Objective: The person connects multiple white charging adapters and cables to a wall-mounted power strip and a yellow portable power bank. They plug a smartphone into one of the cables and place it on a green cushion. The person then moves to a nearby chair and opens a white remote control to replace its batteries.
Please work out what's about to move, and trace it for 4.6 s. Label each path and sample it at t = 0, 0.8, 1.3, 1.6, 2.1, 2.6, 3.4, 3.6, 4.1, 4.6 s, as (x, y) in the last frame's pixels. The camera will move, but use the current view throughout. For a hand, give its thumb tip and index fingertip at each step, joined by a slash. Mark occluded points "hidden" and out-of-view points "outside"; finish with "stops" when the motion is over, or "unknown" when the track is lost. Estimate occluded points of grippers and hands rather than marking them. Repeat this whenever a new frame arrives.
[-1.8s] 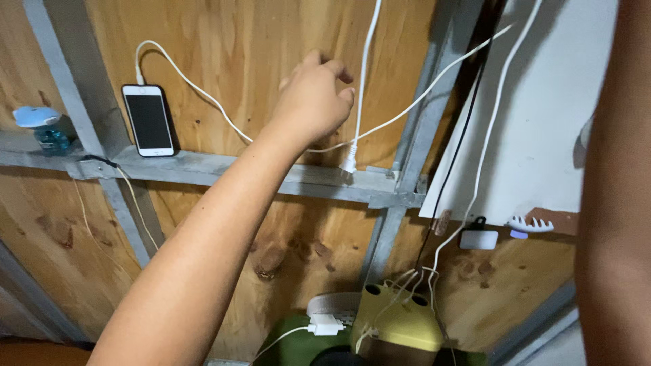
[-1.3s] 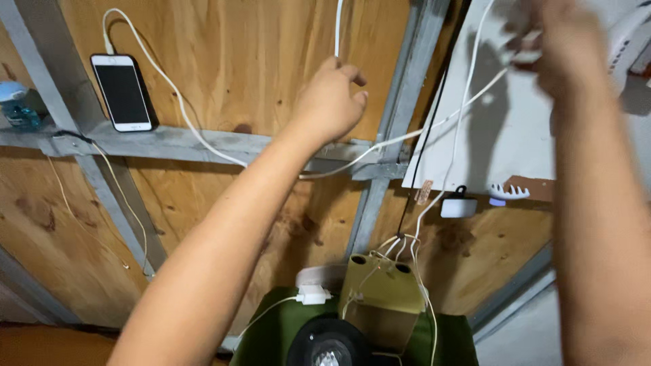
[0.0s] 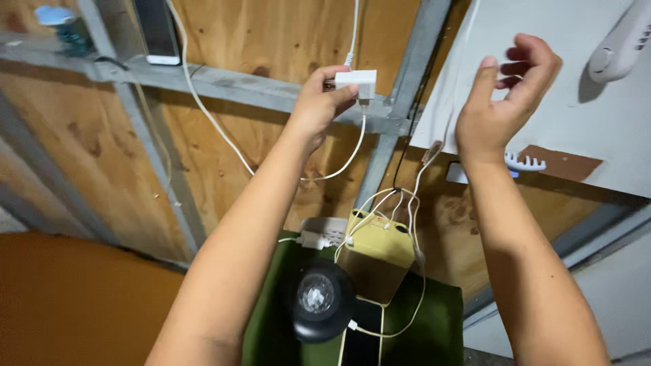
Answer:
white smartphone in black case: (157, 27) (157, 27) (157, 27) (157, 27) (154, 22) (163, 21) (158, 63) (179, 100) (235, 178) (274, 228)
small white charger with cable: (356, 84) (218, 146) (140, 147) (127, 137) (115, 133) (106, 134) (139, 131) (151, 138) (204, 200) hidden
left hand: (353, 88)/(347, 71) (202, 152)/(207, 138) (135, 138)/(149, 132) (121, 130)/(132, 125) (108, 135)/(108, 126) (102, 136)/(99, 126) (139, 131)/(145, 116) (151, 137)/(156, 121) (202, 180)/(215, 173) (248, 232)/(258, 222)
right hand: (484, 70)/(505, 50) (239, 167)/(239, 156) (163, 153)/(162, 143) (148, 101)/(149, 96) (140, 49)/(139, 41) (139, 40)/(140, 36) (152, 56)/(149, 28) (174, 93)/(187, 72) (238, 173)/(252, 155) (281, 227)/(294, 206)

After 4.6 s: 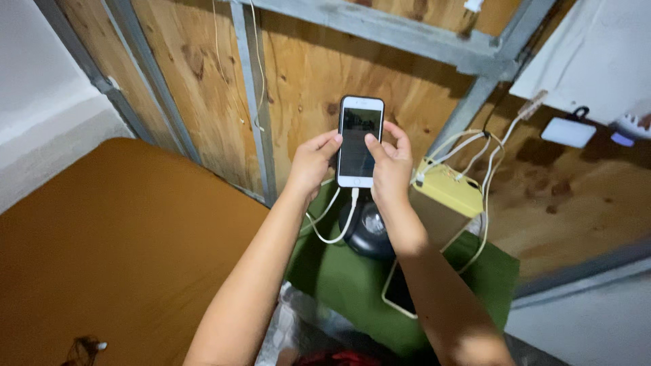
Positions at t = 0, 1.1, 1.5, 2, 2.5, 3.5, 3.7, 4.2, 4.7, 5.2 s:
white smartphone in black case: (359, 142) (370, 166) (391, 171) (394, 194) (418, 270) (414, 281) (415, 279) (414, 271) (413, 271) (411, 277)
small white charger with cable: hidden hidden (339, 227) (316, 206) (324, 207) (345, 224) (345, 227) (344, 226) (337, 219) (310, 204)
left hand: (339, 137)/(347, 133) (348, 203)/(350, 212) (342, 226)/(344, 229) (323, 205)/(331, 210) (331, 206)/(337, 206) (350, 222)/(354, 220) (351, 225)/(355, 223) (351, 227)/(353, 224) (343, 219)/(345, 216) (314, 200)/(317, 197)
right hand: (369, 139)/(383, 124) (362, 184)/(373, 170) (385, 184)/(396, 177) (393, 207)/(397, 199) (420, 287)/(422, 276) (419, 295)/(419, 289) (420, 290)/(417, 286) (419, 288)/(420, 282) (421, 291)/(431, 287) (445, 259)/(443, 254)

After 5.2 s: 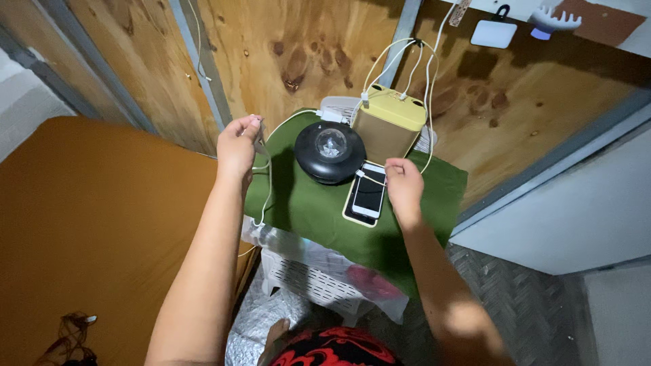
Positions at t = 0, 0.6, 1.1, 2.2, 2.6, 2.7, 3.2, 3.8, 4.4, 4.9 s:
small white charger with cable: (253, 126) (184, 53) outside (165, 40) (238, 43) (260, 48) (327, 91) (338, 117) stops
left hand: (255, 121)/(259, 119) (195, 51)/(197, 50) (144, 0)/outside (174, 59)/(177, 50) (239, 62)/(233, 37) (264, 66)/(257, 44) (326, 98)/(327, 84) (334, 122)/(335, 112) (323, 109)/(326, 107) (301, 110)/(303, 106)
right hand: (389, 166)/(388, 163) (358, 116)/(357, 113) (333, 89)/(333, 86) (311, 80)/(310, 78) (338, 75)/(337, 73) (343, 72)/(341, 70) (375, 67)/(372, 65) (405, 73)/(404, 70) (400, 96)/(398, 93) (379, 128)/(376, 126)

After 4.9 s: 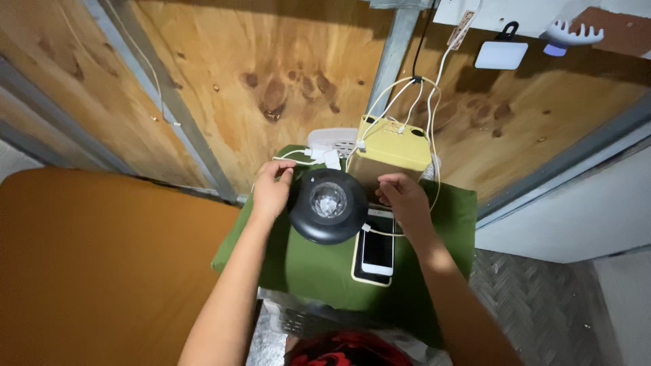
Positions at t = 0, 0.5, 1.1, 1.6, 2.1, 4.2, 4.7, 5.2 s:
left hand: (289, 171)/(291, 165) (286, 213)/(282, 201) (272, 241)/(270, 227) (283, 217)/(282, 201) (355, 136)/(353, 109) outside outside outside
right hand: (384, 184)/(380, 180) (376, 215)/(375, 210) (374, 251)/(371, 245) (385, 230)/(381, 223) (429, 139)/(428, 127) unknown

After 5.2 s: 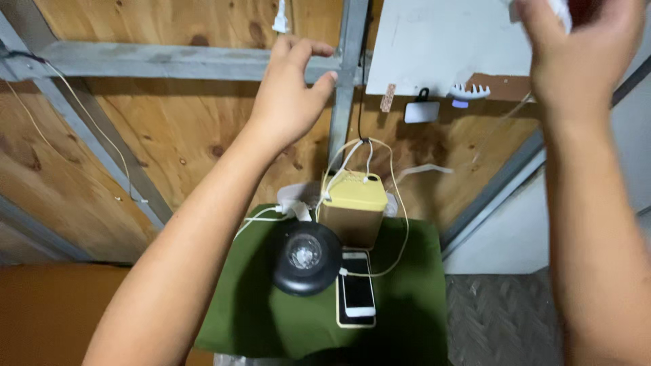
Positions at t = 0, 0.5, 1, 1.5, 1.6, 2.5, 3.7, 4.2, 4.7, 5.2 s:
large white charger with cable: (549, 12) (391, 155) (338, 195) (315, 222) (312, 222) (299, 212) (313, 218) (368, 209) (356, 194) (352, 192)
left hand: (331, 78)/(326, 52) (376, 154)/(372, 139) (336, 193)/(333, 186) (319, 219)/(317, 211) (316, 219)/(311, 210) (301, 208)/(299, 202) (317, 209)/(320, 209) (378, 205)/(363, 195) (366, 186)/(346, 182) (359, 185)/(349, 185)
right hand: (524, 27)/outside (397, 185)/(423, 160) (364, 222)/(369, 200) (337, 242)/(340, 226) (342, 237)/(344, 224) (340, 220)/(335, 218) (355, 175)/(354, 173) (363, 177)/(355, 176) (362, 176)/(358, 179) (359, 173)/(354, 171)

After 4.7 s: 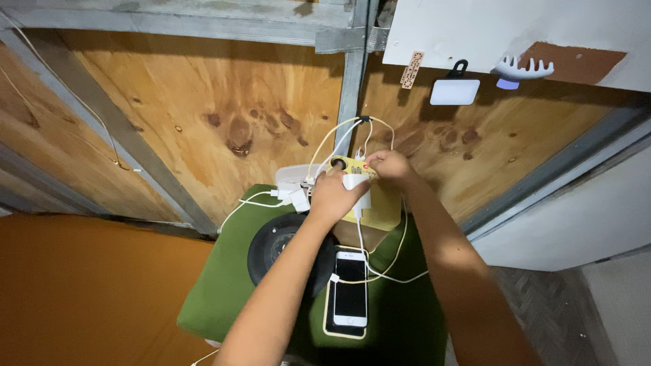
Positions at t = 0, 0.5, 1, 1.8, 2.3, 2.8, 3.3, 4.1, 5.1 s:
large white charger with cable: (357, 191) (353, 187) (356, 188) (358, 191) (358, 187) (355, 189) (377, 195) (338, 125) (309, 210)
left hand: (369, 185)/(348, 174) (362, 182)/(352, 178) (365, 182)/(351, 183) (368, 185)/(347, 183) (367, 180)/(350, 176) (364, 183)/(356, 180) (386, 193)/(371, 181) (339, 125)/(324, 118) (320, 222)/(331, 204)
right hand: (372, 163)/(367, 166) (370, 158)/(364, 155) (359, 157)/(365, 168) (358, 154)/(363, 161) (364, 159)/(367, 164) (368, 160)/(364, 161) (383, 212)/(380, 190) (429, 216)/(429, 214) (343, 199)/(335, 184)

